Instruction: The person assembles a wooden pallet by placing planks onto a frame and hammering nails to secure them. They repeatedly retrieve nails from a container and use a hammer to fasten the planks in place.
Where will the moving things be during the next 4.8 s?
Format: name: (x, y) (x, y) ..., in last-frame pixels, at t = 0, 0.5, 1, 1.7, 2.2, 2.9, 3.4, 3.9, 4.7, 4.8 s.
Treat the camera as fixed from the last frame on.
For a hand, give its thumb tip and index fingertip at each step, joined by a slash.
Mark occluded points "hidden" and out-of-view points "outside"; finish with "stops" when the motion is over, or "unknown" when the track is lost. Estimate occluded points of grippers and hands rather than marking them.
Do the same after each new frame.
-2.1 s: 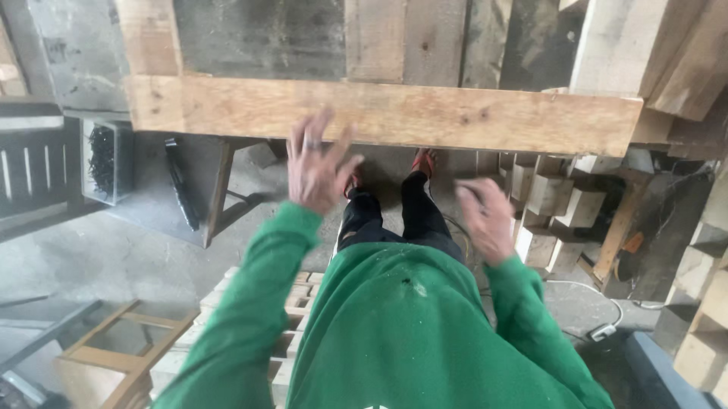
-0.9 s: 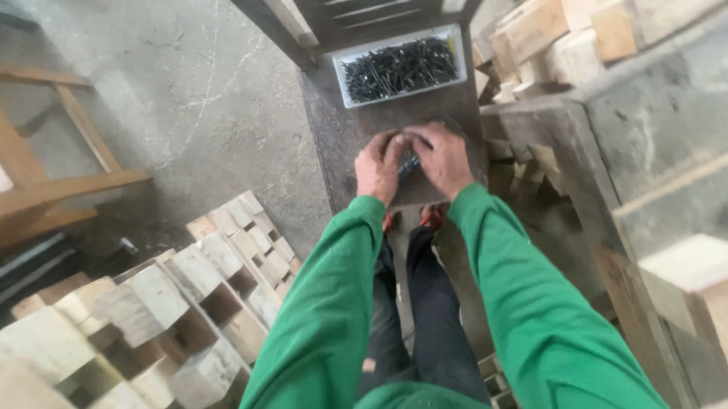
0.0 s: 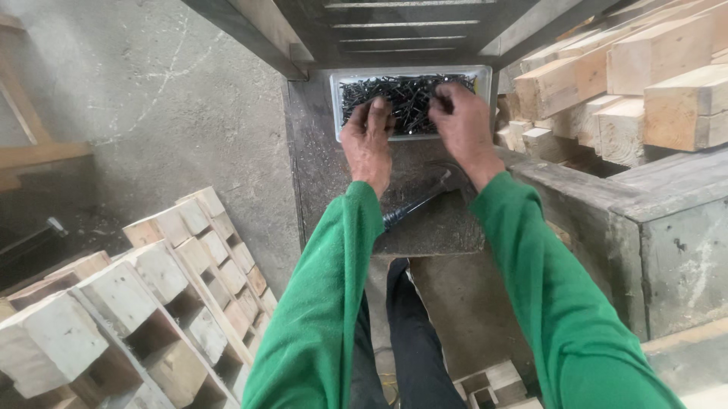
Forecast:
claw hammer with black handle: (419, 202) (419, 202) (419, 202) (419, 202) (419, 202) (419, 202) (419, 202) (419, 202) (509, 208) (565, 238)
handful of dark nails: (387, 118) (407, 111) (386, 121) (405, 115) (406, 125) (409, 123) (429, 141) (397, 162) (377, 194) (395, 169)
left hand: (380, 101)/(387, 100) (381, 93)/(407, 95) (374, 94)/(383, 93) (373, 94)/(414, 102) (389, 93)/(404, 102) (380, 92)/(407, 108) (433, 105)/(439, 119) (403, 136)/(403, 149) (381, 165)/(385, 169) (402, 147)/(406, 152)
right hand: (429, 104)/(434, 96) (441, 118)/(439, 91) (417, 108)/(426, 93) (414, 126)/(416, 114) (438, 114)/(442, 107) (450, 101)/(454, 91) (468, 121)/(466, 128) (455, 151)/(450, 165) (466, 240)/(477, 234) (500, 270)/(510, 264)

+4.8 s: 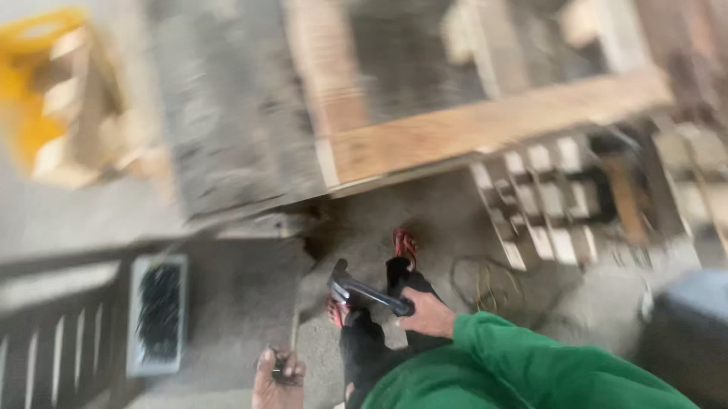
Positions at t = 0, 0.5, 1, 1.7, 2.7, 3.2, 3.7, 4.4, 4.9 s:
claw hammer with black handle: (366, 292) outside (727, 189) (684, 157) outside outside outside (727, 128) outside
handful of dark nails: (280, 368) (610, 130) (642, 114) (647, 120) (631, 109) (625, 107) (628, 103) (621, 90) (604, 103)
left hand: (269, 356)/(275, 353) (633, 136)/(616, 140) (657, 120)/(648, 116) (657, 126)/(654, 123) (639, 106)/(635, 105) (633, 104)/(630, 99) (635, 100)/(635, 97) (635, 88)/(626, 89) (606, 78)/(604, 88)
right hand: (398, 323)/(406, 306) (594, 248)/(590, 247) (659, 215)/(653, 216) (646, 188)/(629, 196) outside (723, 180)/(704, 182) (677, 171)/(656, 179) (646, 175)/(628, 188) (639, 158)/(633, 168)

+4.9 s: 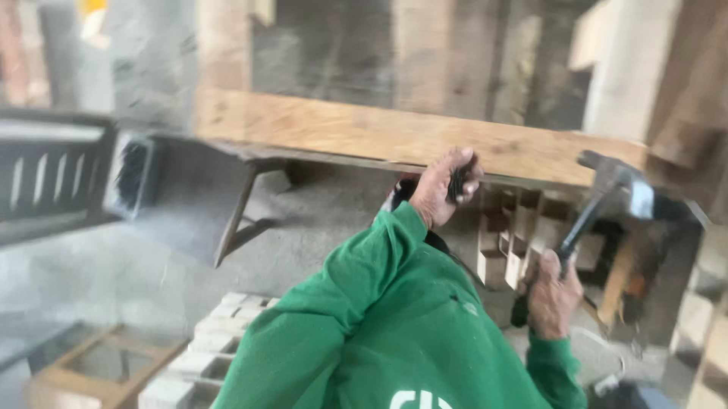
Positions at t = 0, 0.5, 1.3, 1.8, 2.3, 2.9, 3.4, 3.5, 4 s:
claw hammer with black handle: (582, 225) (372, 184) (254, 151) (200, 116) (199, 114) (246, 92) (225, 99) (222, 105) (298, 206)
handful of dark nails: (460, 180) (215, 147) (174, 103) (176, 103) (171, 106) (185, 107) (183, 106) (182, 109) (190, 115)
left hand: (464, 152)/(469, 161) (209, 125)/(212, 129) (179, 94)/(175, 93) (180, 94)/(174, 93) (169, 91)/(186, 104) (191, 107)/(194, 108) (187, 102)/(189, 101) (187, 103)/(191, 104) (194, 108)/(200, 112)
right hand: (549, 255)/(541, 264) (367, 217)/(378, 229) (242, 188)/(256, 197) (189, 159)/(213, 163) (191, 156)/(218, 164) (251, 98)/(249, 124) (233, 99)/(227, 125) (230, 103)/(225, 128) (298, 225)/(301, 241)

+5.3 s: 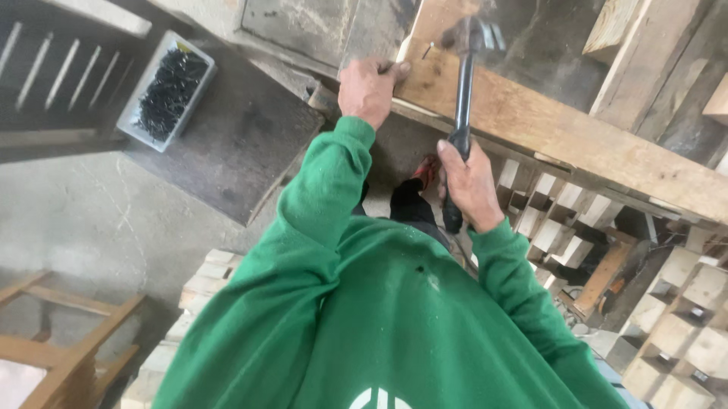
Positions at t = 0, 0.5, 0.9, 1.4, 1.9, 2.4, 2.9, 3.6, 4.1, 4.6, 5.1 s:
claw hammer with black handle: (463, 108) (490, 171) (454, 170) (452, 171) (495, 210) (659, 225) (726, 227) outside (470, 160) (471, 158) (466, 148)
handful of dark nails: (384, 68) hidden hidden hidden (389, 77) (363, 81) (374, 80) (399, 72) hidden hidden hidden
left hand: (408, 65)/(397, 69) (417, 79)/(404, 85) (423, 81)/(406, 80) (421, 80)/(409, 81) (409, 79)/(396, 77) (383, 77)/(375, 79) (393, 74)/(389, 77) (416, 71)/(404, 62) (411, 55)/(388, 52) (368, 18)/(354, 30) (354, 24)/(349, 37)
right hand: (443, 151)/(447, 162) (473, 213)/(485, 215) (498, 213)/(508, 186) (493, 215)/(500, 192) (498, 258)/(510, 248) (640, 263)/(644, 275) (718, 265)/(720, 281) (699, 266)/(683, 264) (455, 196)/(455, 201) stops

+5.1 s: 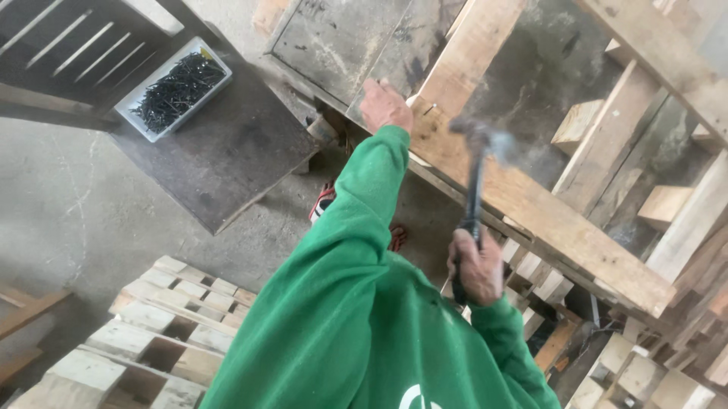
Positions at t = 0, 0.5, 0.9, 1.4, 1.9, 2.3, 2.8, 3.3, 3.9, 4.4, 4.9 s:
claw hammer with black handle: (474, 193) (592, 145) (500, 169) (469, 171) (484, 216) (572, 301) (643, 287) outside outside (598, 274) (571, 306)
handful of dark nails: hidden hidden hidden hidden (406, 69) (569, 246) (600, 222) (589, 227) (572, 218) (602, 210) (589, 209)
left hand: (386, 79)/(380, 88) (378, 76)/(376, 86) (376, 73)/(363, 71) (369, 72)/(359, 72) (419, 56)/(414, 60) (595, 226)/(582, 233) (613, 223)/(600, 216) (600, 227)/(594, 219) (579, 220)/(577, 211) (616, 213)/(604, 203) (600, 218)/(586, 215)
right hand: (461, 233)/(459, 240) (557, 207)/(533, 197) (489, 209)/(484, 215) (458, 204)/(456, 207) (472, 262)/(463, 264) (547, 316)/(537, 320) (616, 308)/(604, 306) outside outside (578, 303)/(570, 300) (544, 330)/(539, 332)

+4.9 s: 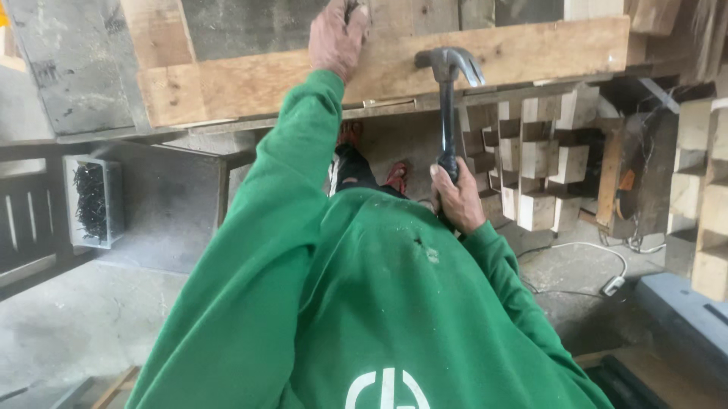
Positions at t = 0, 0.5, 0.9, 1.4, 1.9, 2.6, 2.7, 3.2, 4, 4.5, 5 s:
claw hammer with black handle: (447, 119) (450, 108) (440, 107) (220, 61) (199, 31) (436, 88) (450, 100) (415, 160) (408, 155) (443, 103) (450, 103)
handful of dark nails: (349, 11) (382, 33) (361, 30) (71, 76) (109, 89) outside outside (396, 6) (402, 2) (403, 24) (402, 29)
left hand: (367, 7)/(360, 18) (401, 20)/(408, 28) (377, 22)/(378, 26) (66, 63)/(85, 73) (101, 77)/(100, 83) outside outside (417, 4)/(407, 2) (418, 7)/(412, 3) (413, 28)/(412, 23) (411, 34)/(410, 32)
right hand: (435, 169)/(439, 173) (432, 158)/(436, 157) (427, 159)/(431, 164) (243, 103)/(254, 116) (214, 76)/(230, 101) (411, 146)/(415, 148) (425, 151)/(427, 154) (420, 198)/(435, 174) (406, 190)/(418, 176) (423, 148)/(419, 157) (424, 149)/(420, 158)

